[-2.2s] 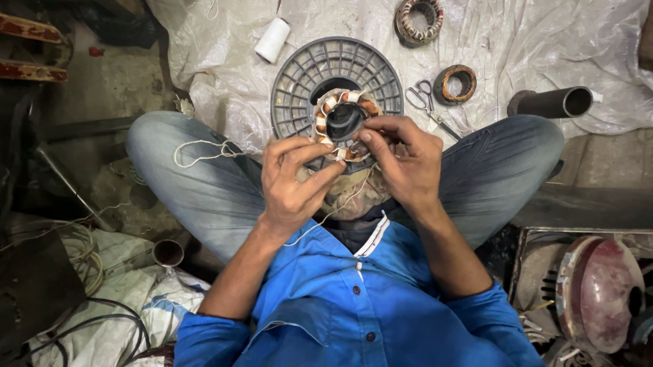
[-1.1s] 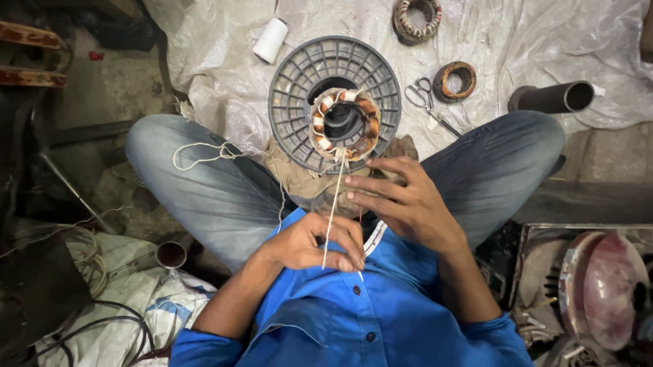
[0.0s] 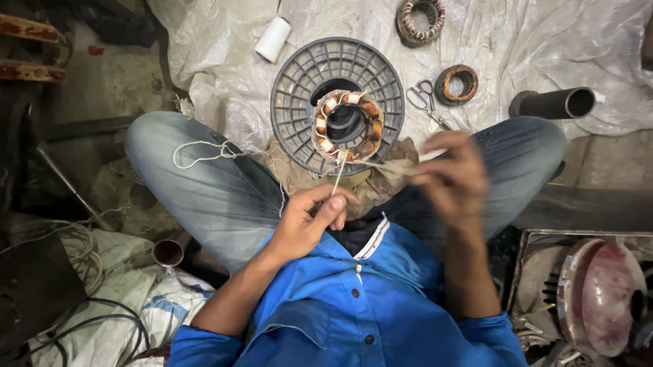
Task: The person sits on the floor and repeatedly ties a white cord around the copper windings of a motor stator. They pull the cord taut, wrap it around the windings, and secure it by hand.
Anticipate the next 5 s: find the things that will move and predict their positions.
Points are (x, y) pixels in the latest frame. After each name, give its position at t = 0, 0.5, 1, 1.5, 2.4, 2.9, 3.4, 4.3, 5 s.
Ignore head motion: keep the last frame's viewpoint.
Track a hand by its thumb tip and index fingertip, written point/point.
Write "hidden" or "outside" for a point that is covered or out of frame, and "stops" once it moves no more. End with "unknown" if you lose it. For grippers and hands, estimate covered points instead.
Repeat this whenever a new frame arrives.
white cord: (357, 163) (344, 174) (372, 155) (375, 154) (344, 178) (345, 175) (397, 147) (343, 178) (357, 153)
left hand: (340, 200)/(355, 204) (346, 202)/(356, 202) (344, 198)/(353, 199) (343, 201)/(353, 202) (352, 205)/(359, 205) (351, 208)/(358, 206) (340, 203)/(349, 204) (342, 209)/(360, 207) (349, 144)/(341, 132)
right hand: (420, 168)/(429, 164) (385, 178)/(398, 158) (501, 124)/(523, 120) (598, 93)/(622, 88) (393, 171)/(405, 149) (476, 132)/(497, 111) (580, 104)/(592, 103) (369, 191)/(365, 175) (360, 174)/(368, 169)

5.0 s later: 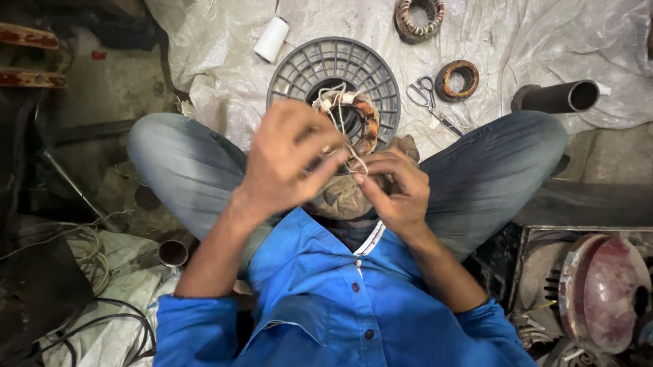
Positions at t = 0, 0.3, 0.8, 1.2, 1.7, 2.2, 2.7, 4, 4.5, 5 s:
white cord: (352, 153) (349, 152) (343, 138) (342, 138) (341, 125) (342, 125) (344, 123) (359, 161) (333, 179) (334, 183)
left hand: (342, 145)/(334, 133) (338, 161)/(337, 149) (334, 162)/(329, 148) (338, 157)/(333, 145) (339, 158)/(333, 147) (341, 160)/(335, 157) (345, 167)/(343, 152) (346, 165)/(340, 146) (336, 169)/(340, 149) (335, 165)/(339, 144)
right hand: (357, 174)/(364, 169) (356, 178)/(365, 176) (346, 157)/(356, 155) (341, 163)/(352, 156) (346, 141)/(359, 134) (350, 141)/(359, 134) (351, 138)/(358, 131) (366, 173)/(374, 158) (336, 206)/(331, 197) (335, 212)/(329, 203)

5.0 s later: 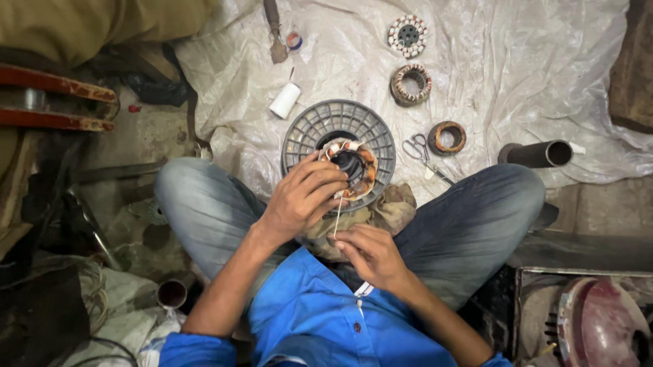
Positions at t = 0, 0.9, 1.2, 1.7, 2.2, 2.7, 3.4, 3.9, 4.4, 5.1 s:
white cord: (338, 216) (359, 231) (336, 215) (405, 219) (340, 218) (290, 197) (272, 194) (269, 198) (302, 210) (304, 217)
left hand: (339, 200)/(343, 182) (351, 254)/(348, 244) (356, 260)/(354, 250) (347, 248)/(342, 233) (249, 232)/(253, 231) (344, 275)/(339, 252) (343, 257)/(341, 233) (316, 240)/(302, 221) (186, 216)/(175, 210) (112, 264)/(133, 252)
right hand: (337, 244)/(332, 236) (492, 177)/(498, 173) (361, 271)/(357, 242) (491, 199)/(493, 197) (424, 217)/(426, 209) (359, 264)/(360, 252) (362, 250)/(364, 239) (387, 241)/(390, 229) (432, 198)/(438, 193) (473, 182)/(474, 180)

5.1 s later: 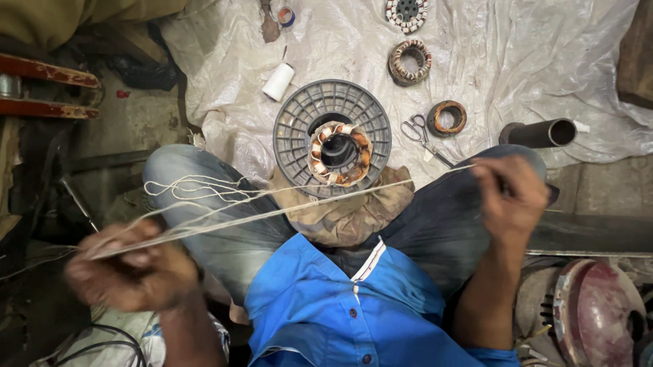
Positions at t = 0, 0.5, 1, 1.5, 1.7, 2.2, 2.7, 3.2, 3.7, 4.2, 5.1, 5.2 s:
white cord: (296, 207) (284, 189) (286, 191) (268, 189) (246, 191) (252, 188) (254, 186) (249, 186) (249, 187) (248, 188) (322, 219) (325, 219)
left hand: (98, 259)/(119, 246) (364, 263)/(360, 223) (363, 283)/(357, 271) (358, 251)/(357, 233) (337, 220)/(333, 202) (346, 212)/(341, 196) (336, 194)/(332, 191) (317, 188)/(308, 183) (335, 190)/(324, 169) (330, 201)/(328, 194) (349, 242)/(350, 235) (345, 240)/(347, 234)
right hand: (472, 167)/(473, 166) (367, 250)/(370, 236) (409, 185)/(409, 179) (413, 182)/(416, 166) (387, 192)/(386, 185) (370, 199)/(377, 192) (360, 213)/(366, 204) (382, 168)/(387, 162) (362, 163)/(364, 155) (352, 172)/(353, 155) (327, 348)/(293, 329) (337, 351)/(300, 332)

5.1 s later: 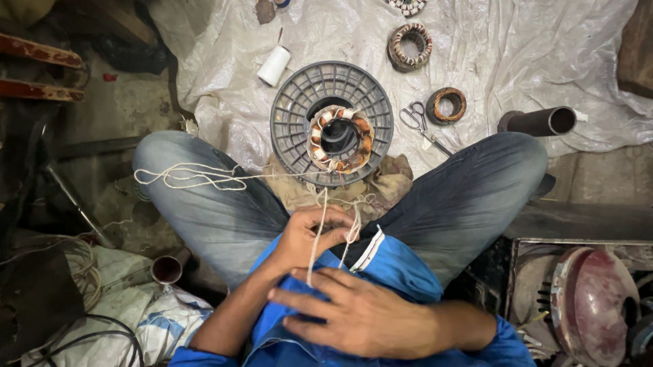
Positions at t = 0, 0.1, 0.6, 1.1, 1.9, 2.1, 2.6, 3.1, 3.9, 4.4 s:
white cord: (322, 209) (325, 209) (308, 190) (316, 188) (333, 182) (330, 176) (333, 179) (331, 173) (305, 172) (312, 162)
left hand: (349, 232)/(351, 225) (345, 230)/(347, 225) (337, 239)/(339, 234) (317, 211)/(342, 206) (330, 206)/(347, 204) (328, 203)/(342, 202) (334, 202)/(345, 204) (327, 201)/(340, 199) (262, 193)/(285, 190) (283, 176)/(301, 176)
right hand: (328, 339)/(294, 321) (337, 342)/(300, 324) (390, 255)/(396, 240) (404, 224)/(395, 217) (364, 186)/(371, 169) (426, 173)/(429, 174) (386, 188)/(395, 163) (619, 140)/(616, 145) (365, 188)/(374, 182) (387, 182)/(392, 181)

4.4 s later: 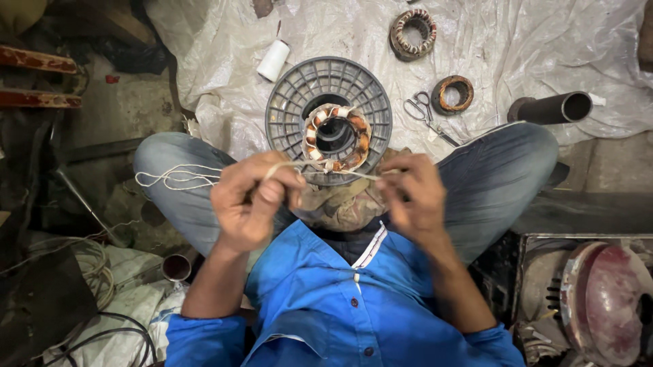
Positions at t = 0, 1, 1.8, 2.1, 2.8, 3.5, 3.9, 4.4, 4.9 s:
white cord: (306, 163) (332, 183) (337, 182) (338, 181) (333, 180) (336, 184) (332, 181) (336, 168) (347, 156)
left hand: (271, 183)/(292, 180) (333, 211)/(334, 207) (341, 213)/(340, 209) (338, 210)/(339, 207) (333, 207)/(335, 204) (334, 215)/(339, 218) (323, 205)/(334, 210) (337, 179)/(338, 169) (334, 177)/(332, 157)
right hand: (386, 180)/(392, 179) (524, 122)/(540, 124) (540, 116)/(559, 112) (380, 191)/(390, 180) (389, 180)/(399, 172) (370, 179)/(379, 172) (461, 149)/(465, 152) (342, 198)/(344, 191) (346, 193)/(353, 189)

